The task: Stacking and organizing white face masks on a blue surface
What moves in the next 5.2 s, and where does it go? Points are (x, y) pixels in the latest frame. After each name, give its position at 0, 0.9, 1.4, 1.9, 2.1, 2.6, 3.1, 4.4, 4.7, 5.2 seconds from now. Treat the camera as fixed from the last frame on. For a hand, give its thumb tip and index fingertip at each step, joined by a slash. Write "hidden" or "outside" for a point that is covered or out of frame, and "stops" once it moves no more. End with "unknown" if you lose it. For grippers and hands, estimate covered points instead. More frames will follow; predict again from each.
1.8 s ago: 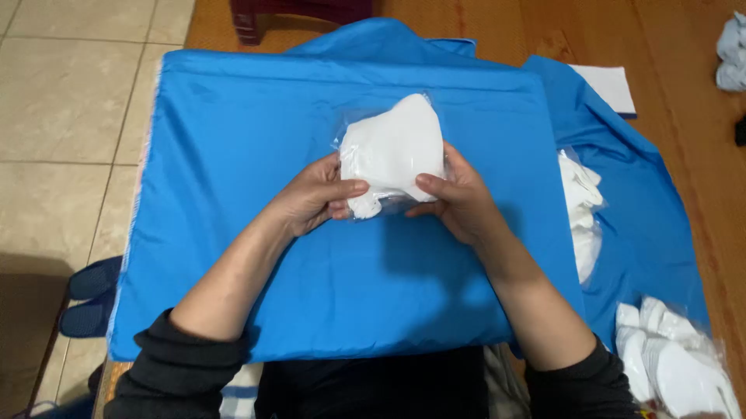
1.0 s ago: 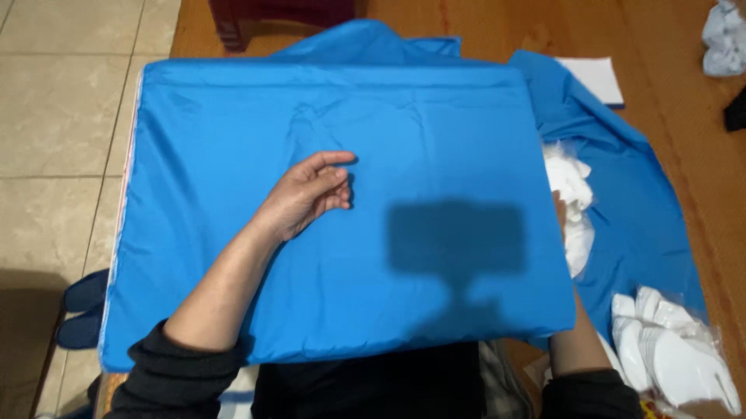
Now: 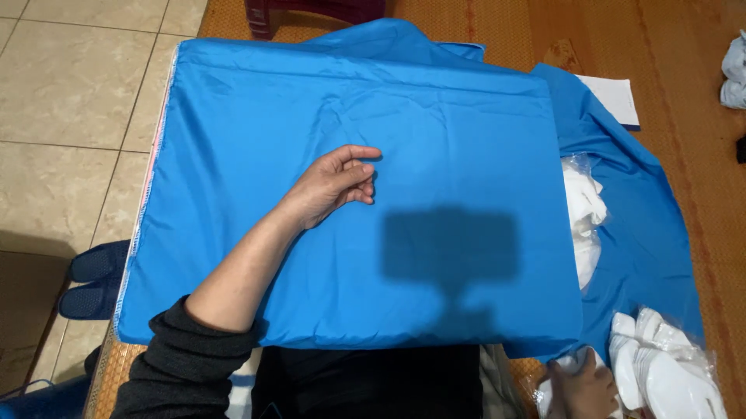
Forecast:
clear plastic bag: hidden (670, 376) (711, 345) (413, 172) (399, 143) (389, 118) (439, 104) (307, 145) (299, 142) (255, 124)
bundle of white face masks: (678, 386) (672, 380) (720, 349) (389, 183) (369, 157) (360, 139) (405, 122) (485, 151) (504, 150) (508, 151)
left hand: (371, 168)/(380, 155) (371, 169)/(381, 156) (371, 166)/(381, 152) (379, 172)/(383, 150) (363, 152)/(357, 136) (351, 138)/(341, 126) (372, 160)/(335, 105) (282, 113)/(225, 61) (361, 183)/(359, 125) (302, 151)/(324, 116)
right hand: (548, 360)/(593, 351) (604, 374)/(614, 364) (596, 303)/(598, 289) (471, 147)/(441, 116) (460, 141)/(426, 120) (406, 169)/(422, 128) (441, 162)/(471, 131) (527, 139)/(551, 118) (550, 142)/(564, 127) (528, 151)/(562, 131)

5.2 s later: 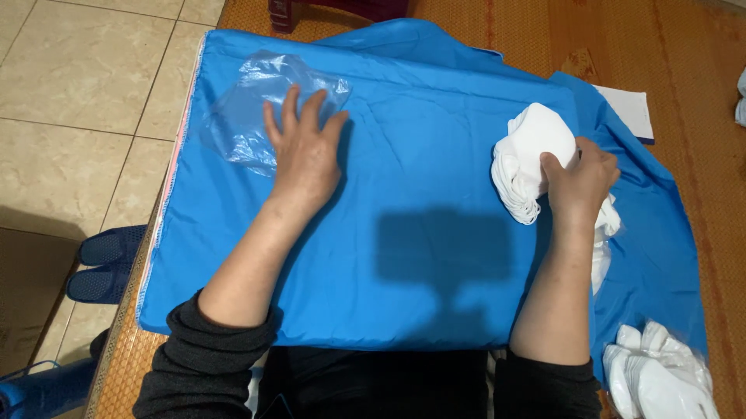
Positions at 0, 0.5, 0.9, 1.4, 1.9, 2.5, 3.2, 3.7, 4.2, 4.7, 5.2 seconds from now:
white face mask: hidden (536, 133) (431, 145) (405, 158) (407, 158) (417, 164) (417, 164) (417, 164) hidden hidden hidden
white face mask: hidden hidden hidden hidden hidden hidden (534, 140) (451, 135) (413, 151) (408, 156) (410, 157)
left hand: (319, 147)/(344, 113) (384, 161)/(394, 144) (383, 162)/(377, 117) (368, 164)/(375, 139) (345, 162)/(355, 141) (375, 169)/(374, 135) (378, 159)/(376, 127) (406, 176)/(395, 109) (364, 166)/(370, 140) (344, 161)/(357, 143) (363, 158)/(360, 136)
right hand: (544, 158)/(580, 140) (579, 140)/(580, 137) (467, 157)/(470, 132) (418, 184)/(414, 157) (425, 184)/(420, 166) (549, 158)/(594, 128) (577, 149)/(578, 142) (488, 154)/(501, 132) (450, 160)/(441, 143) (443, 167)/(430, 158) (526, 143)/(526, 128)

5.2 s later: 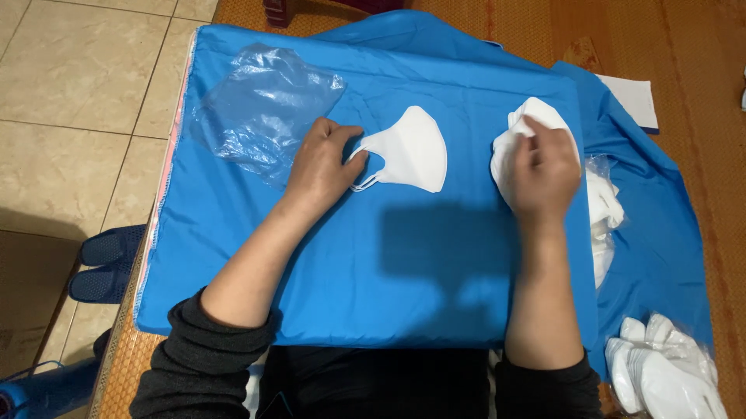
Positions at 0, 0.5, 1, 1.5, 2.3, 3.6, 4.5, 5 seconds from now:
white face mask: hidden hidden (538, 135) (536, 137) (494, 134) (409, 148) stops
left hand: (361, 153)/(357, 131) (366, 151)/(364, 127) (366, 150)/(363, 128) (367, 151)/(365, 128) (380, 148)/(369, 127) (361, 153)/(369, 130) (364, 158)/(362, 128) (366, 156)/(363, 131)
right hand: (527, 134)/(526, 119) (537, 153)/(568, 161) (545, 155)/(578, 130) (547, 153)/(565, 122) (525, 136)/(538, 135) (441, 159)/(439, 141) (534, 142)/(557, 116) (532, 153)/(570, 122)

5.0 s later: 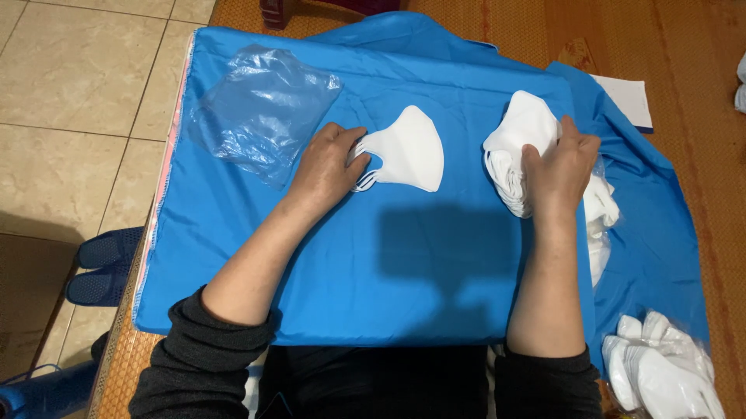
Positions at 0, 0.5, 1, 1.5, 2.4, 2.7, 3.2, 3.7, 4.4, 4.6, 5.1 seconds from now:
white face mask: (525, 130) (501, 127) (448, 142) (418, 147) (406, 149) stops
left hand: (363, 156)/(361, 131) (381, 153)/(373, 123) (404, 184)/(399, 120) (366, 149)/(374, 123) (358, 161)/(360, 136) (364, 157)/(360, 134) (368, 157)/(368, 133) stops
right hand: (527, 152)/(565, 121) (534, 126)/(540, 125) (491, 143)/(490, 132) (455, 156)/(455, 129) (441, 158)/(438, 142) (519, 139)/(531, 117) (536, 149)/(580, 126) (532, 150)/(572, 124) stops

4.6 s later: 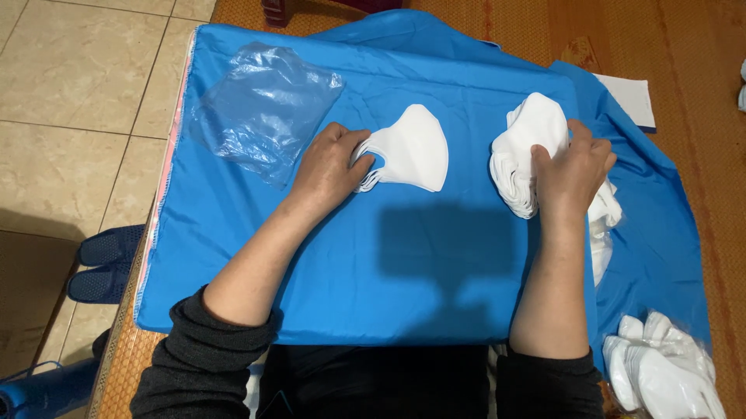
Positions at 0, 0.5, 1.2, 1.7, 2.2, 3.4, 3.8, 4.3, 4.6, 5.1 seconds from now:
left hand: (370, 159)/(370, 132) (370, 160)/(371, 135) (372, 166)/(370, 138) (370, 169)/(371, 145) (370, 170)/(371, 146) (371, 173)/(372, 148) (371, 172)/(372, 147) (373, 174)/(375, 149) (374, 173)/(376, 148) (379, 179)/(381, 153)
right hand: (538, 150)/(575, 122) (539, 151)/(571, 124) (536, 154)/(562, 125) (518, 151)/(537, 130) (517, 151)/(534, 130) (512, 152)/(526, 133) stops

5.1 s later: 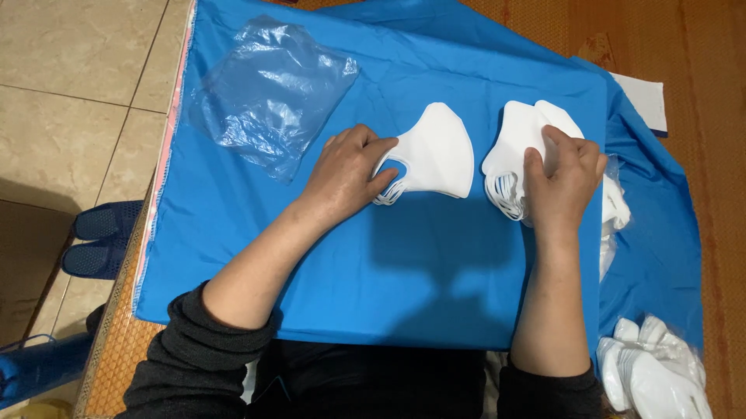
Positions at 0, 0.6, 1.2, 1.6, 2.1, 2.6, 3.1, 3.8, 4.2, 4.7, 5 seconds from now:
white face mask: hidden hidden hidden hidden hidden (523, 150) (519, 153) (517, 155) (518, 151) (545, 158) (472, 138)
left hand: (392, 173)/(395, 145) (393, 174)/(396, 144) (396, 178)/(398, 148) (398, 183)/(400, 146) (400, 187)/(403, 152) (399, 183)/(402, 151) (400, 177)/(399, 144) (400, 175)/(400, 139) (403, 171)/(401, 142) (420, 184)/(410, 123) (425, 198)/(425, 123)
right hand: (533, 149)/(548, 131) (532, 152)/(546, 132) (531, 153)/(546, 134) (531, 156)/(544, 133) (532, 159)/(544, 137) (541, 158)/(565, 128) (557, 157)/(561, 141) (532, 164)/(556, 139) (536, 163)/(556, 143) (576, 158)/(588, 154) (515, 154)/(516, 128)

